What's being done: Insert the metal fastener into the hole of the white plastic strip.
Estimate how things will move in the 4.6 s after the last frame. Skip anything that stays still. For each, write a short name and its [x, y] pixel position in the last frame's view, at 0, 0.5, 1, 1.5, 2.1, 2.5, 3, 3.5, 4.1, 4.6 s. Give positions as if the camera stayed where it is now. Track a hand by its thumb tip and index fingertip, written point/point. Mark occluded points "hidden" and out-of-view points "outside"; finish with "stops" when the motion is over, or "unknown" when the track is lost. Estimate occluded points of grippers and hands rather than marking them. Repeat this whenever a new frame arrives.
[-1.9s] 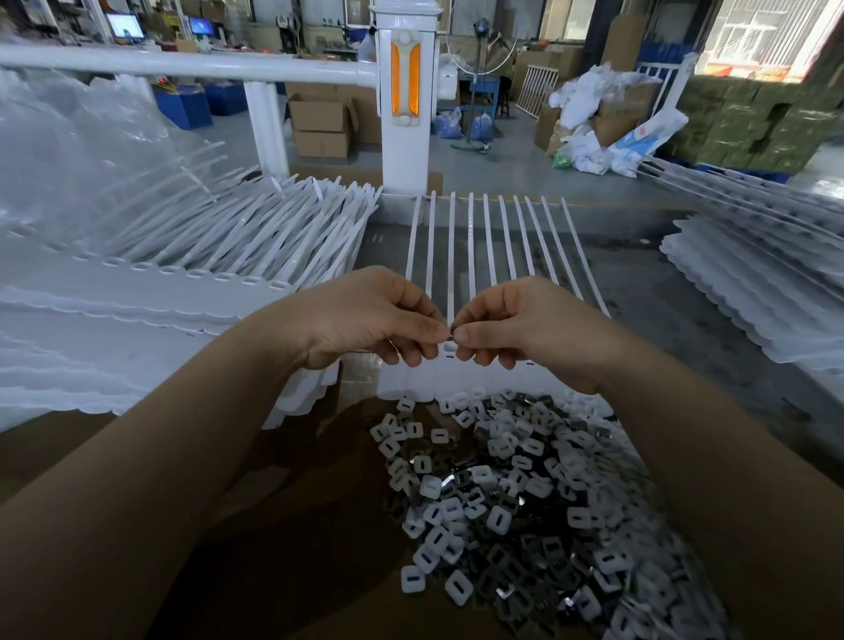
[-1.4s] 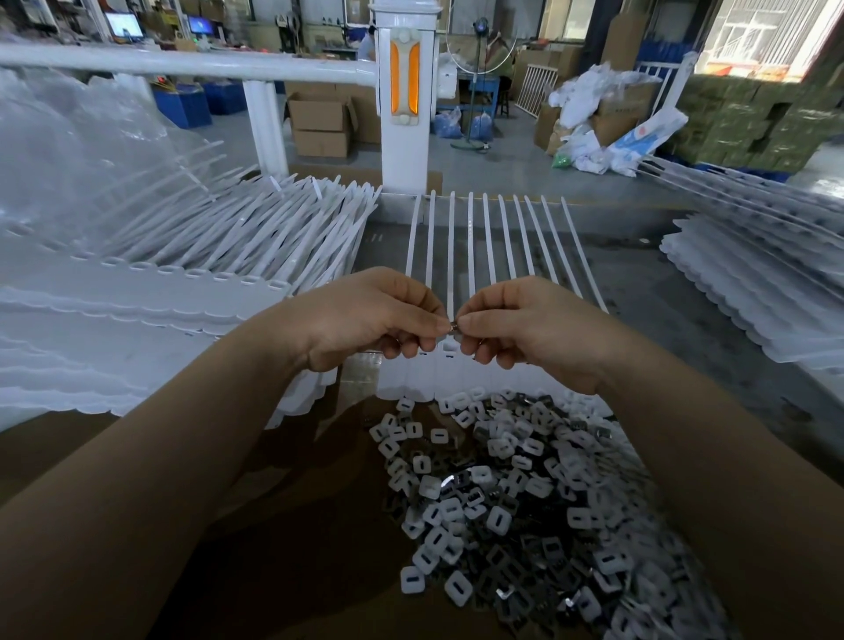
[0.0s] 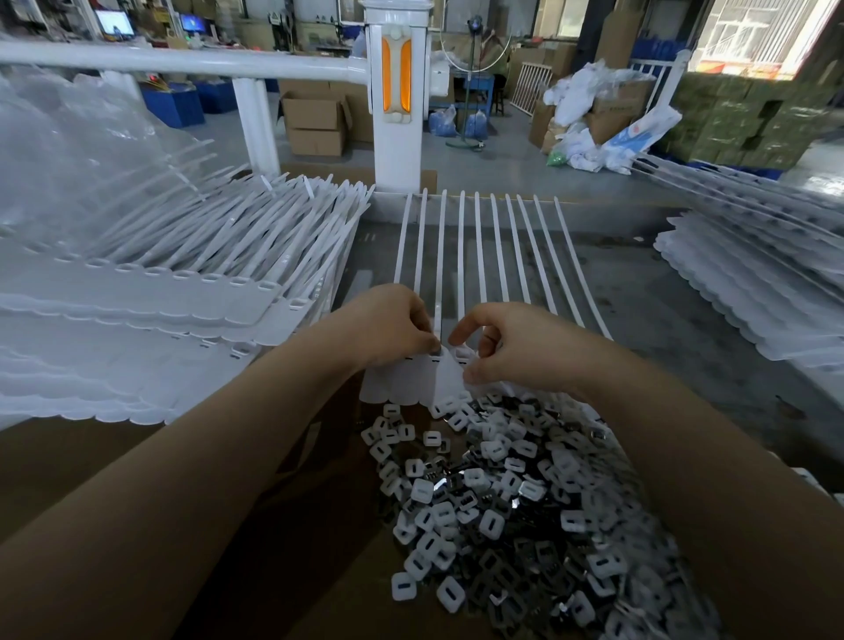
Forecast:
small metal fastener: [438, 347] [438, 348] [439, 348] [438, 350] [440, 349] [441, 348] [448, 334] [430, 327] [428, 344] [429, 349]
left hand: [444, 341]/[434, 341] [443, 339]/[442, 345] [446, 345]/[439, 343] [431, 347]/[450, 348] [452, 389]/[452, 389] [438, 350]/[436, 360] [442, 335]/[446, 335] [431, 313]/[430, 319] [431, 328]/[423, 336] [434, 340]/[426, 337]
right hand: [457, 373]/[444, 337] [456, 374]/[444, 337] [457, 373]/[445, 337] [458, 375]/[446, 338] [455, 369]/[443, 341] [438, 348]/[446, 352] [447, 337]/[449, 348] [458, 334]/[459, 342] [448, 376]/[447, 360] [445, 377]/[448, 359]

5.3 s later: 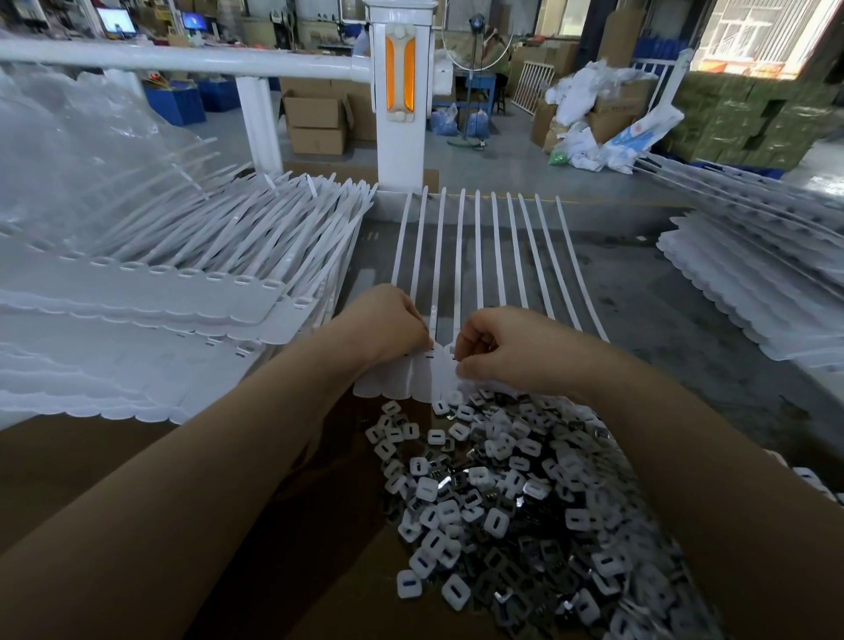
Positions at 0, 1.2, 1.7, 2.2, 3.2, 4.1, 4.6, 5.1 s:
white plastic strip of ten joined seal ties: [479, 329] [478, 330] [478, 328] [486, 329] [486, 329] [486, 329] [485, 330] [446, 335]
small metal fastener: hidden hidden [439, 460] [442, 338] [440, 328] [463, 321] [449, 319] [430, 337]
left hand: [431, 338]/[428, 337] [435, 340]/[432, 335] [433, 338]/[430, 333] [438, 305]/[439, 312] [431, 339]/[435, 311] [437, 359]/[442, 327] [450, 315]/[449, 320] [433, 327]/[424, 333]
right hand: [451, 365]/[451, 358] [430, 468]/[405, 453] [431, 463]/[426, 452] [448, 347]/[448, 337] [462, 328]/[455, 329] [463, 311]/[467, 328] [471, 327]/[461, 315] [431, 365]/[424, 313]

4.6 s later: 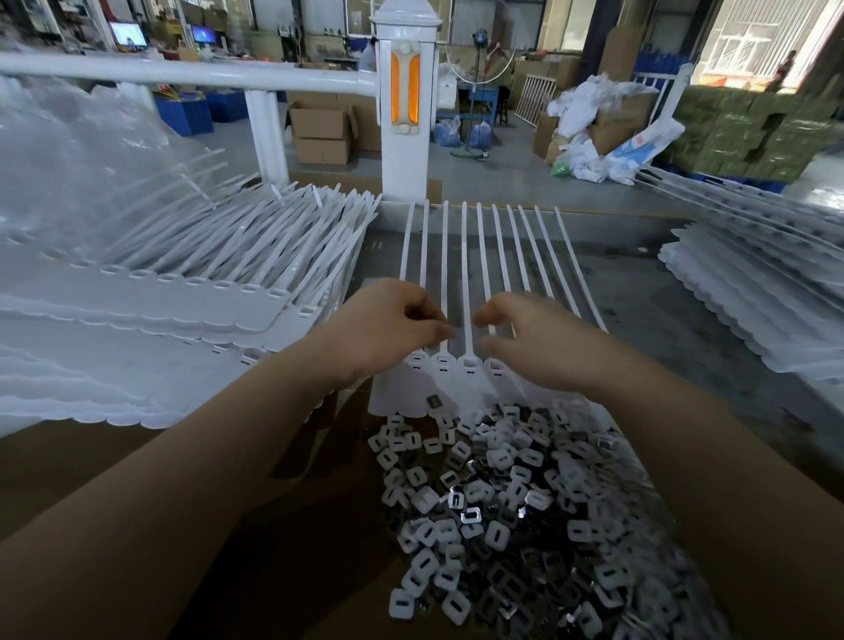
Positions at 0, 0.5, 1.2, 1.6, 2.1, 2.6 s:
white plastic strip of ten joined seal ties: [489, 340] [450, 346] stops
small metal fastener: [454, 330] [434, 347] [431, 369] stops
left hand: [454, 326]/[453, 330] [437, 338]/[428, 343] [437, 365]/[426, 362] [431, 361]/[441, 362] [427, 363]/[441, 365] [435, 353]/[437, 360]
right hand: [475, 338]/[465, 325] [435, 376]/[428, 323] [433, 373]/[432, 323] [439, 375]/[433, 328] stops

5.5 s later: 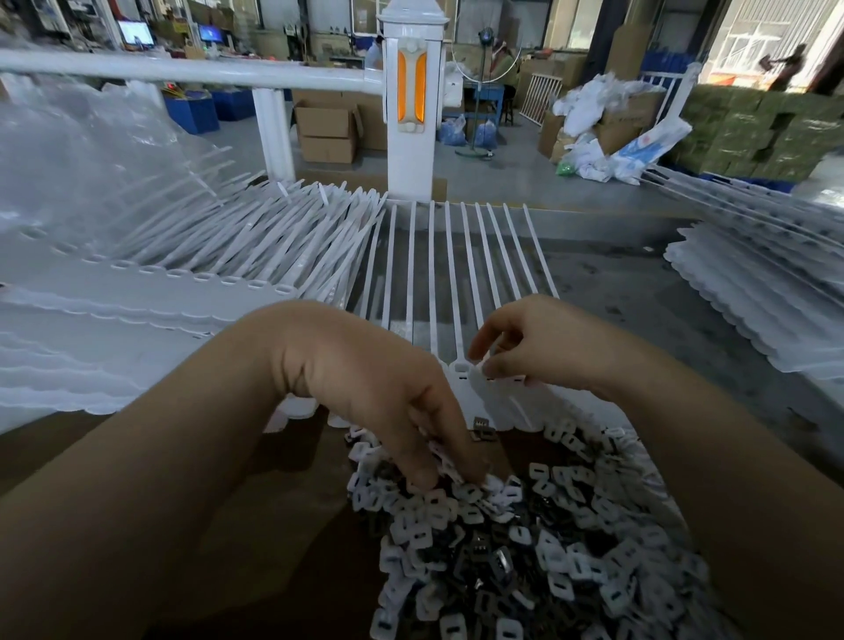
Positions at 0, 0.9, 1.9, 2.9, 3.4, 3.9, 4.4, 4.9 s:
small metal fastener: [481, 426] hidden hidden hidden hidden hidden [485, 427] [474, 403]
small white plastic cap: hidden [423, 419] [435, 352] [437, 352] [441, 366] [440, 368] hidden hidden
left hand: [469, 483]/[523, 460] [425, 333]/[429, 335] [433, 342]/[437, 331] [438, 339]/[442, 342] [443, 355]/[447, 358] [448, 365]/[438, 355] [448, 363]/[434, 357] [439, 334]/[438, 343]
right hand: [476, 368]/[463, 358] [423, 420]/[425, 411] [457, 393]/[450, 362] [456, 391]/[448, 358] [455, 393]/[450, 360] [459, 391]/[450, 361] [482, 439]/[477, 414] [468, 400]/[470, 394]

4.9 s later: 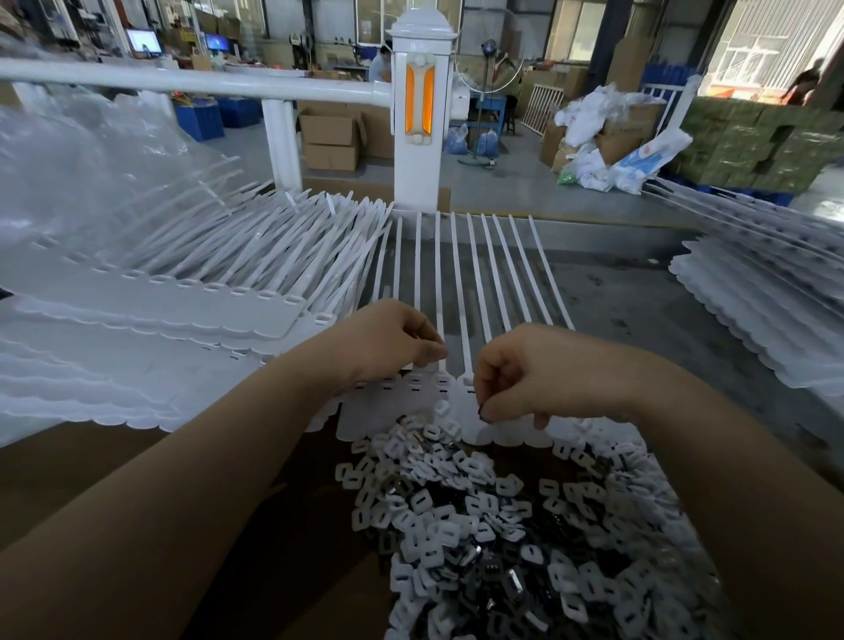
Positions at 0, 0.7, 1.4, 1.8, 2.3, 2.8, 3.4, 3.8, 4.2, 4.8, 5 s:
small metal fastener: [483, 417] [470, 340] [474, 341] [477, 337] [467, 330] [469, 323] [473, 327] [465, 341] [473, 372] [469, 381] hidden
left hand: [446, 345]/[445, 355] [469, 332]/[470, 359] [470, 333]/[468, 348] [473, 329]/[478, 347] [464, 328]/[467, 343] [459, 316]/[471, 340] [470, 319]/[472, 342] [466, 335]/[462, 345] [477, 359]/[473, 363] [475, 375]/[470, 375] [474, 375]/[470, 374]
right hand: [476, 414]/[478, 408] [480, 342]/[474, 344] [482, 336]/[478, 343] [485, 336]/[478, 354] [464, 339]/[468, 325] [477, 320]/[474, 331] [479, 322]/[474, 329] [477, 355]/[476, 350] [477, 389]/[471, 368] stops

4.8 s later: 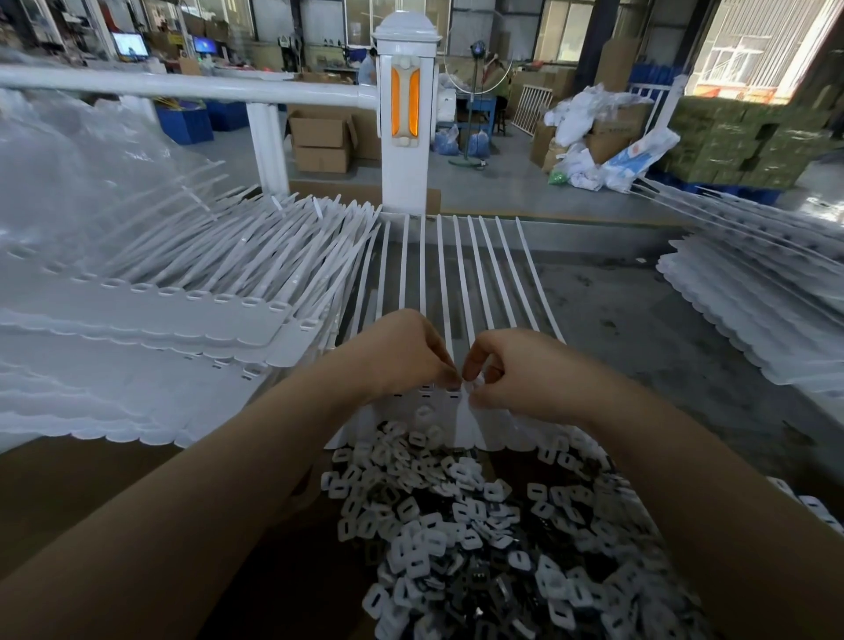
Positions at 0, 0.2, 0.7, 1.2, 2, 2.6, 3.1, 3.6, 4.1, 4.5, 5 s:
small white plastic cap: hidden hidden hidden hidden [429, 439] [455, 356] [452, 364] [447, 381] [446, 383] [446, 385] hidden
left hand: [462, 379]/[458, 378] [462, 378]/[457, 378] [463, 381]/[457, 380] [459, 374]/[453, 374] [449, 366]/[447, 373] [453, 344]/[452, 352] [450, 355]/[445, 359] [448, 366]/[446, 374] [451, 373]/[444, 379] [449, 372]/[446, 380] [451, 381]/[440, 381]
right hand: [461, 394]/[460, 374] [460, 394]/[460, 376] [463, 391]/[460, 373] [462, 392]/[459, 375] [425, 437]/[419, 431] [459, 349]/[459, 358] [467, 415]/[474, 379] stops

